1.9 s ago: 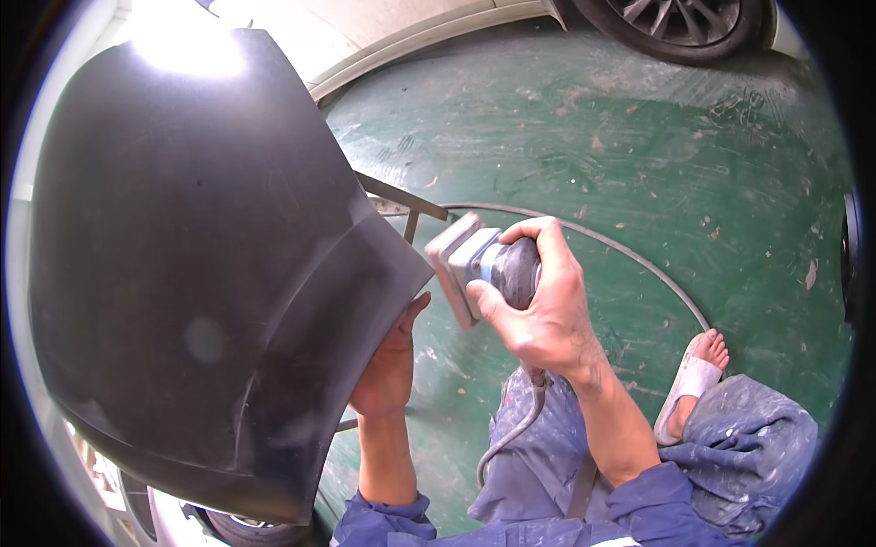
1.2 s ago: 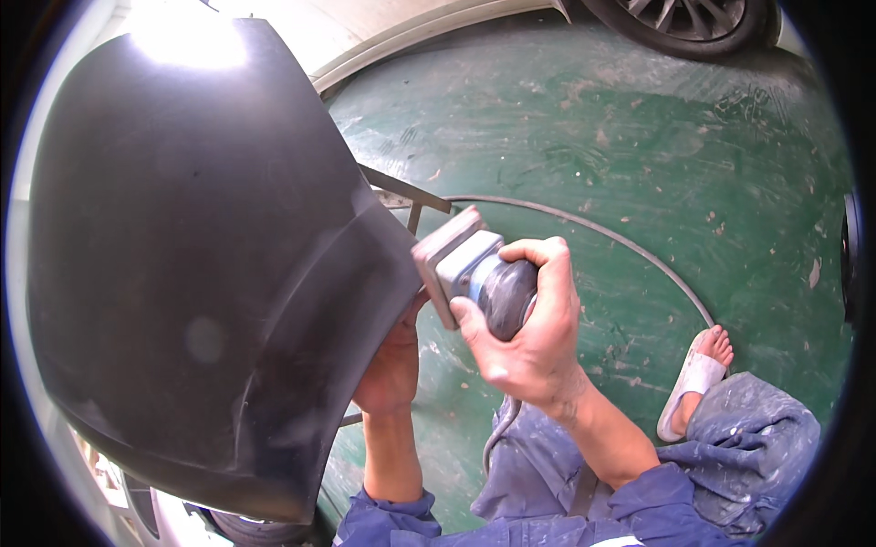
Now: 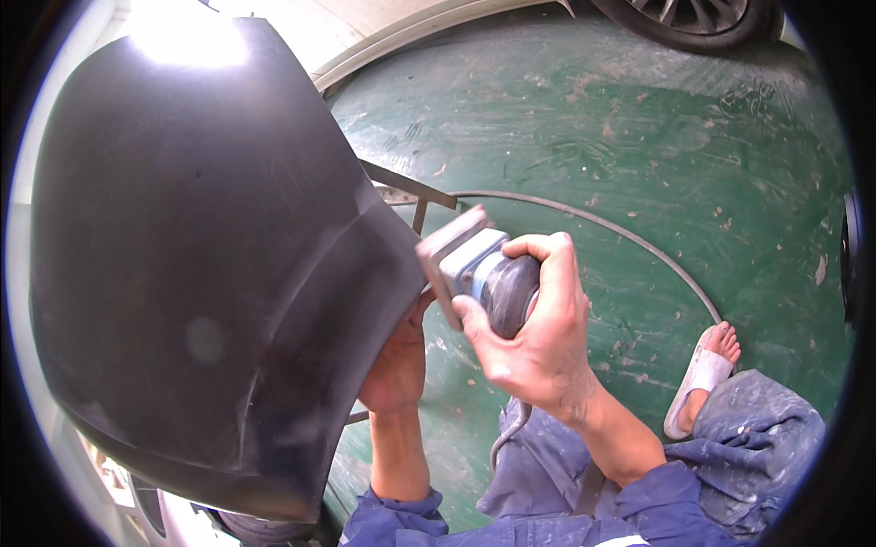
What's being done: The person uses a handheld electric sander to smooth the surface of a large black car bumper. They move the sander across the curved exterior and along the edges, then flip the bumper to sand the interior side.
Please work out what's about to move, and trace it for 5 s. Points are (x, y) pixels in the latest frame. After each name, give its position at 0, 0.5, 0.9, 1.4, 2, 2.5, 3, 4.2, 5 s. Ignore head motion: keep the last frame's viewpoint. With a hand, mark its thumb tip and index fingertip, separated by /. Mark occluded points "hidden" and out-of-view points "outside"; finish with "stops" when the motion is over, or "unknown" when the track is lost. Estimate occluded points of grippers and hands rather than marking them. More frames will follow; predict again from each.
handheld sander: (480, 275) (484, 268) (471, 278) (471, 232) (474, 235) (467, 255) (469, 263) (494, 245) (485, 285)
right hand: (468, 303)/(515, 251) (464, 295)/(517, 241) (459, 301)/(508, 247) (467, 254)/(514, 183) (463, 257)/(513, 198) (455, 282)/(505, 223) (456, 290)/(509, 229) (483, 262)/(529, 215) (484, 319)/(507, 255)

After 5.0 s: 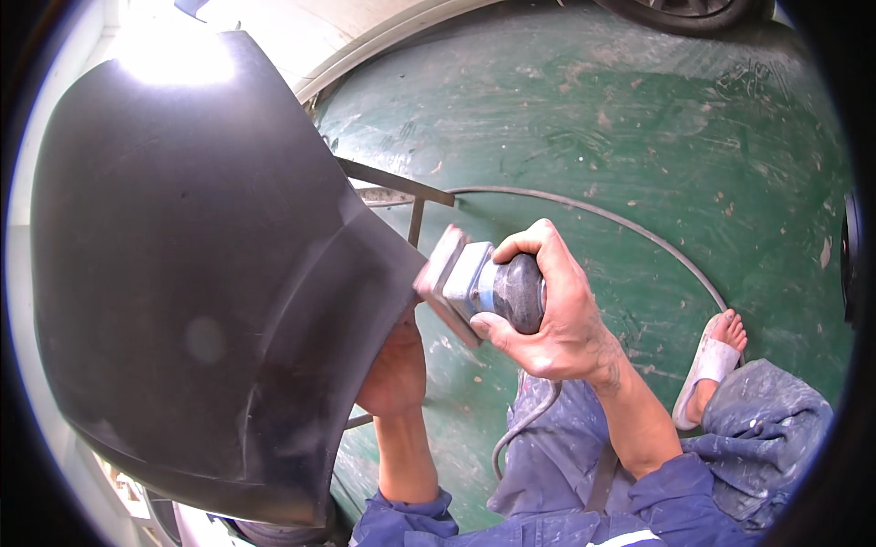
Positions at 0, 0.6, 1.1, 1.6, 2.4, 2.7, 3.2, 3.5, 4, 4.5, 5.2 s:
handheld sander: (482, 286) (497, 276) (496, 269) (485, 268) (510, 260) (499, 270) (501, 269) (504, 268) (507, 267) (505, 270) (501, 279)
left hand: (317, 347)/(339, 283) (318, 349)/(345, 281) (314, 363)/(341, 283) (317, 356)/(346, 279) (319, 358)/(346, 281) (319, 353)/(348, 281) (318, 353)/(349, 281) (318, 362)/(352, 286) (321, 363)/(354, 288) (320, 366)/(352, 283) (322, 356)/(353, 282)
right hand: (483, 321)/(503, 254) (502, 307)/(519, 245) (499, 300)/(519, 235) (493, 300)/(508, 233) (509, 290)/(533, 230) (503, 302)/(525, 235) (506, 300)/(525, 236) (511, 298)/(532, 234) (512, 298)/(531, 233) (509, 301)/(528, 237) (510, 314)/(526, 248)

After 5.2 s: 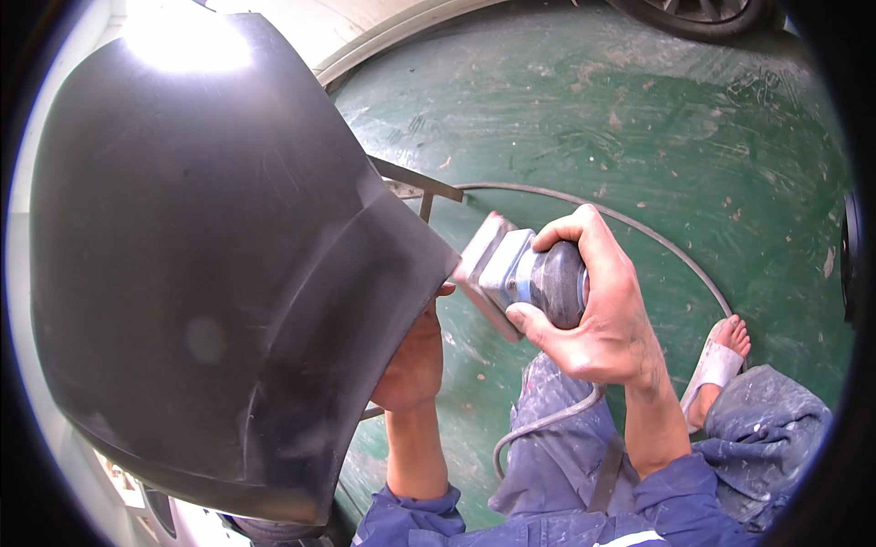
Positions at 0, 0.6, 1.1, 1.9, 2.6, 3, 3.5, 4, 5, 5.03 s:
handheld sander: (520, 276) (528, 265) (496, 278) (485, 291) (470, 319) (434, 361) (416, 371) (509, 225) (476, 247) (477, 244)
left hand: (332, 351)/(366, 275) (334, 369)/(363, 275) (329, 355)/(364, 278) (333, 363)/(358, 292) (334, 367)/(358, 289) (338, 363)/(396, 294) (345, 368)/(380, 301) (334, 377)/(353, 287) (323, 375)/(349, 282) (323, 373)/(349, 280)
right hand: (527, 312)/(546, 245) (522, 290)/(560, 237) (490, 313)/(535, 253) (468, 338)/(513, 273) (469, 356)/(502, 286) (431, 396)/(467, 326) (419, 407)/(452, 339) (514, 266)/(537, 183) (477, 269)/(497, 193) (478, 268)/(500, 193)

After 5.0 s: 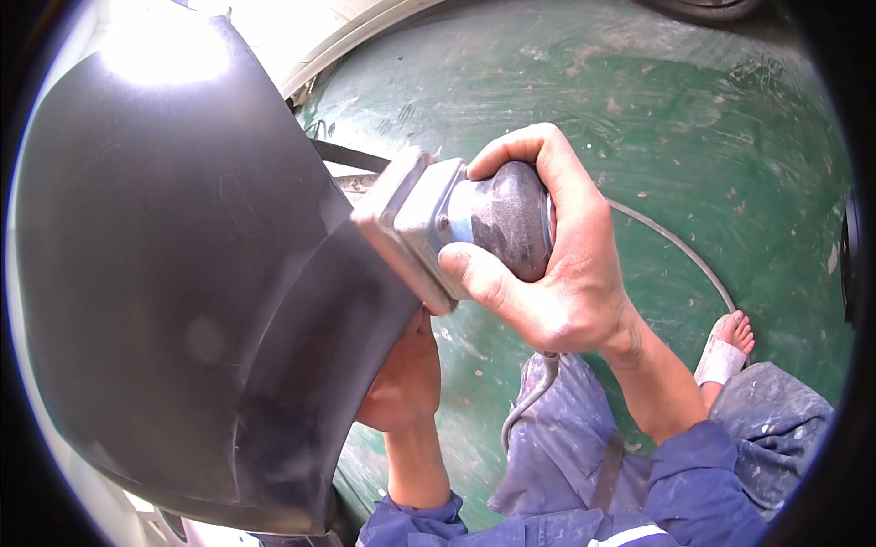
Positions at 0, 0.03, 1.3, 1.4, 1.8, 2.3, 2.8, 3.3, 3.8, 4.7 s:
handheld sander: (458, 223) (460, 220) (446, 167) (451, 186) (444, 194) (496, 179) (454, 295) (454, 294) (493, 248) (507, 238)
left hand: (298, 369)/(327, 267) (297, 366)/(326, 265) (304, 366)/(340, 264) (308, 363)/(340, 266) (307, 359)/(338, 266) (300, 380)/(328, 276) (307, 366)/(341, 261) (307, 359)/(343, 261) (307, 372)/(345, 272) (298, 365)/(332, 266)
right hand: (460, 249)/(483, 161) (462, 248)/(486, 163) (443, 182)/(480, 132) (442, 193)/(481, 140) (442, 199)/(486, 139) (484, 187)/(525, 144) (440, 346)/(490, 259) (438, 348)/(488, 266) (482, 274)/(525, 219) (501, 262)/(531, 200)

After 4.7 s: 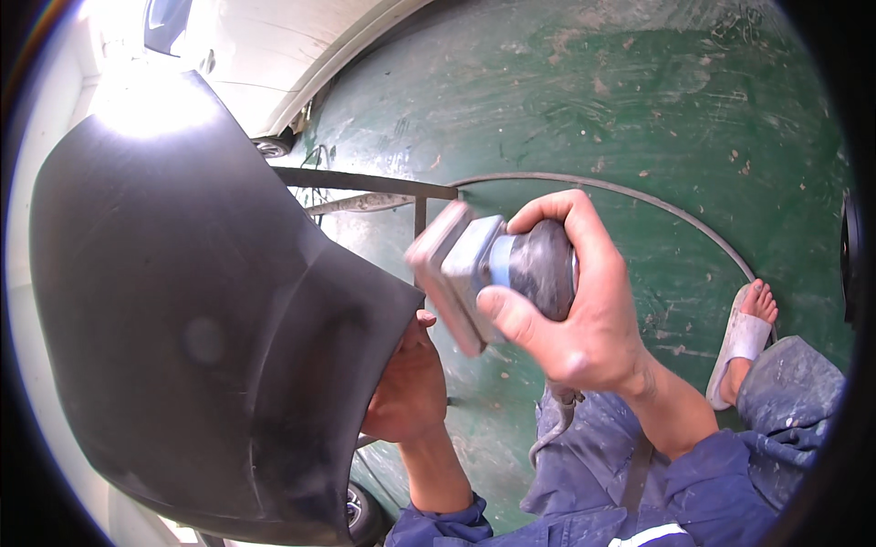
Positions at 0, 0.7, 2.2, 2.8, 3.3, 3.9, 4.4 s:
handheld sander: (493, 271) (440, 209) (416, 223) (404, 207) (446, 175) (401, 382) (457, 297)
left hand: (317, 408)/(335, 315) (307, 400)/(328, 302) (298, 401)/(322, 295) (305, 403)/(336, 307) (320, 408)/(338, 309) (318, 401)/(340, 303) (319, 403)/(340, 315)
right hand: (489, 296)/(514, 225) (434, 220)/(465, 148) (415, 239)/(454, 169) (410, 225)/(455, 159) (433, 177)/(476, 139) (404, 432)/(428, 364) (447, 343)/(490, 261)

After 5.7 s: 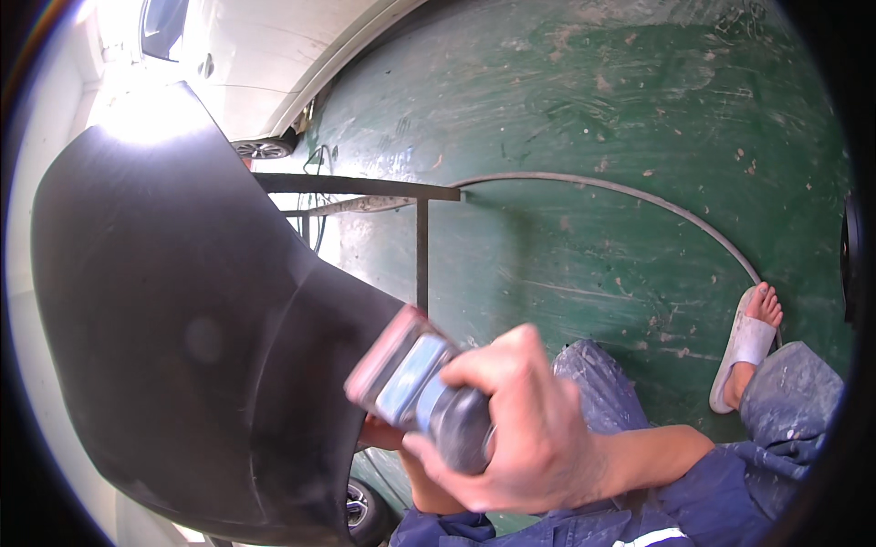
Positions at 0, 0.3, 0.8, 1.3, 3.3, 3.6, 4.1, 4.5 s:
handheld sander: (422, 394) (442, 354) (439, 357) (481, 317) (399, 277) (254, 134) (276, 155) (282, 185)
left hand: (317, 416)/(332, 323) (314, 422)/(328, 325) (316, 427)/(327, 331) (322, 413)/(331, 321) (318, 402)/(329, 304) (318, 397)/(341, 315) (355, 434)/(363, 322) (371, 421)/(389, 354)
right hand: (420, 442)/(444, 374) (434, 403)/(468, 325) (439, 396)/(477, 319) (483, 349)/(518, 277) (416, 318)/(415, 227) (260, 152)/(270, 85) (314, 178)/(269, 103) (337, 221)/(264, 142)

